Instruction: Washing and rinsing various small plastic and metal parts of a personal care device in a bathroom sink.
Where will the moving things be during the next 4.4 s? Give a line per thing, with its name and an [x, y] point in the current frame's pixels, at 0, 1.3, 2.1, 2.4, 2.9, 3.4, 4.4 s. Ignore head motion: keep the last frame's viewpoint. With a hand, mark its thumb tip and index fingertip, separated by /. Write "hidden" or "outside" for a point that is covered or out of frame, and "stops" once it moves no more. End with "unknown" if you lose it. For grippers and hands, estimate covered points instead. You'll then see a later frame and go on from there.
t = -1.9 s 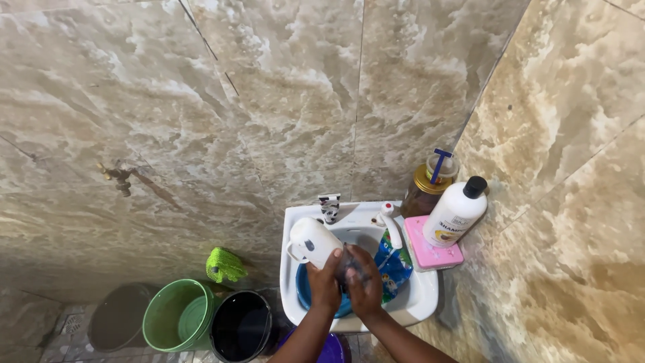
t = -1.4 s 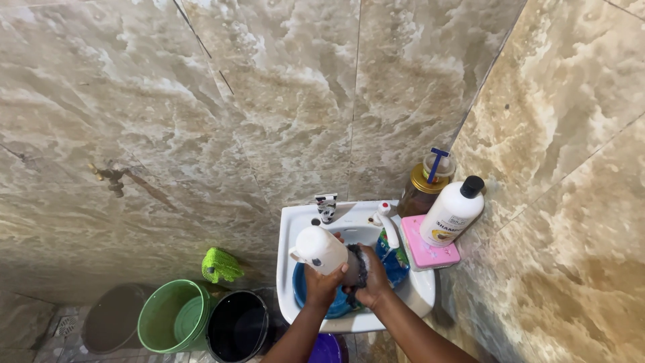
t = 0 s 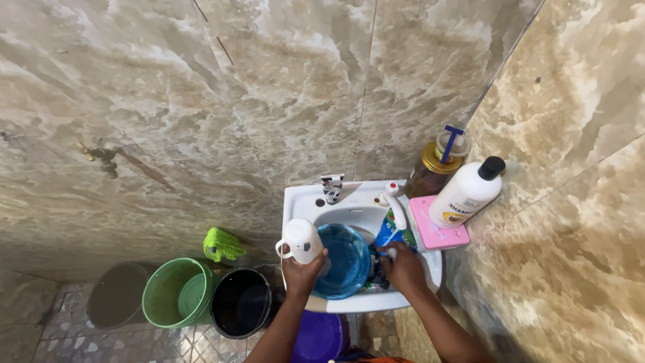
white and lavender bottle with loop handle: [305, 248] [335, 244] [377, 223] [373, 222] [360, 220] [315, 232] [315, 296]
dark scrubbing cloth: [380, 264] hidden [393, 285] stops
left hand: [326, 252]/[310, 241] [350, 253]/[337, 233] [398, 234]/[387, 209] [393, 238]/[379, 208] [382, 234]/[359, 205] [342, 240]/[327, 226] [337, 305]/[316, 272]
right hand: [383, 263]/[384, 250] [338, 182]/[333, 185] [380, 199]/[373, 188] [392, 211]/[386, 203] [409, 265]/[406, 260] [408, 270]/[413, 259] [407, 249]/[407, 253]

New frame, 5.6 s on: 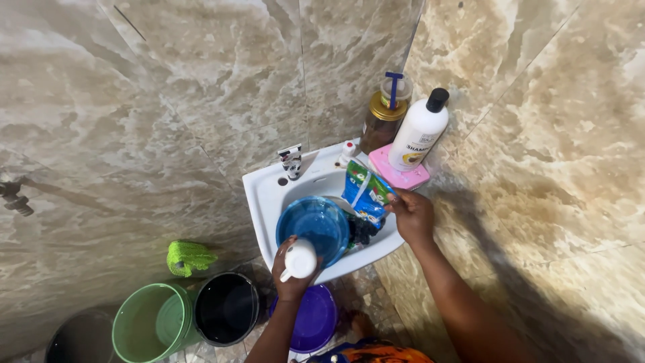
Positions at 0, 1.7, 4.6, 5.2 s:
white and lavender bottle with loop handle: [300, 258] [288, 252] hidden hidden
blue and green sachet: [367, 193] [416, 277] [409, 289] [410, 292]
right hand: [390, 195]/[388, 189] [421, 303]/[421, 297] [419, 303]/[422, 303] [416, 306]/[424, 305]

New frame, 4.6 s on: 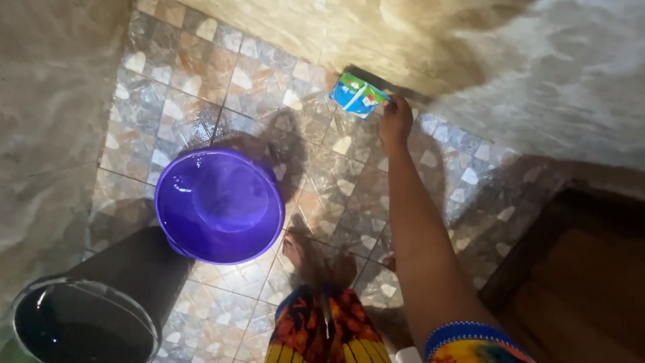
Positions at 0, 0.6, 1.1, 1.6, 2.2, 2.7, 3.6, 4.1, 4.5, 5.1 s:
blue and green sachet: [358, 95] [370, 102] hidden hidden hidden hidden hidden hidden hidden hidden
right hand: [386, 101]/[391, 96] [384, 110]/[394, 97] [488, 288]/[488, 268] [482, 332]/[461, 298] unknown

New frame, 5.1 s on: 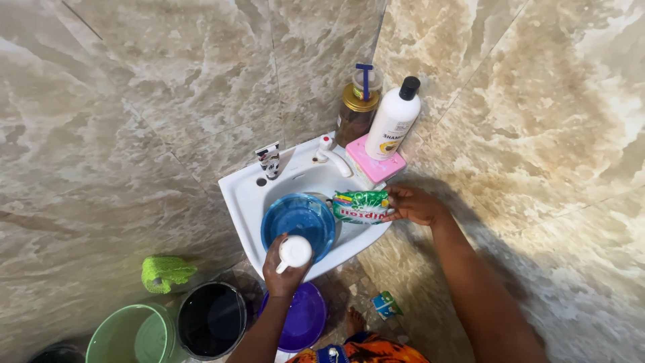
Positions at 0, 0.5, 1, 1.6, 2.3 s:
green and white Niptoli detergent sachet: [361, 207] [368, 206] [369, 204] [364, 207] [376, 212]
right hand: [390, 197]/[381, 193] [399, 200]/[391, 195] [401, 200]/[393, 193] [394, 204]/[388, 199] [402, 224]/[401, 220]

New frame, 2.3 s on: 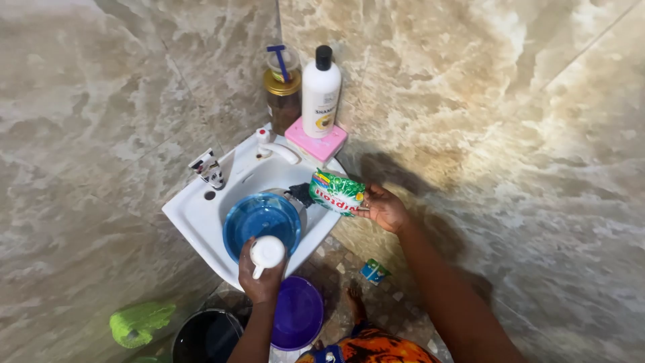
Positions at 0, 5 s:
white and lavender bottle with loop handle: [267, 252] [258, 278]
green and white Niptoli detergent sachet: [338, 193] [373, 316]
left hand: [286, 251]/[253, 237] [274, 278]/[243, 272]

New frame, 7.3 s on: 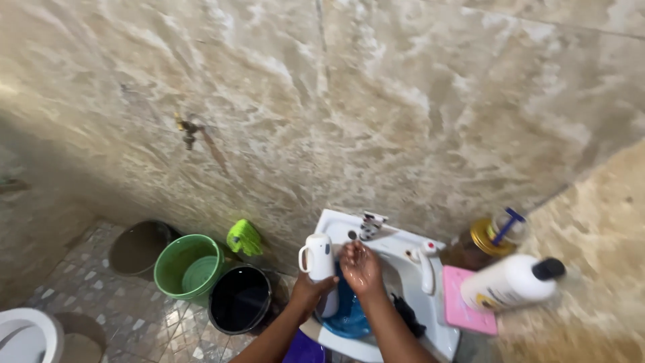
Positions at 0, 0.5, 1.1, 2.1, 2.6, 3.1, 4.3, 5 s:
white and lavender bottle with loop handle: [322, 272] [352, 279] [359, 280] [342, 276] [312, 272] [342, 277] [335, 266] [342, 283]
left hand: [334, 277]/[317, 258] [367, 297]/[352, 263] [369, 303]/[350, 266] [359, 288]/[339, 259] [326, 275]/[312, 260] [328, 251]/[343, 248] [317, 249]/[337, 246] [321, 247]/[339, 249]
right hand: [360, 243]/[358, 247] [350, 254]/[344, 251] [356, 288]/[358, 261] [364, 266]/[357, 266] [359, 275]/[356, 276] [343, 251]/[335, 245] [357, 284]/[352, 280] [345, 246]/[337, 241]

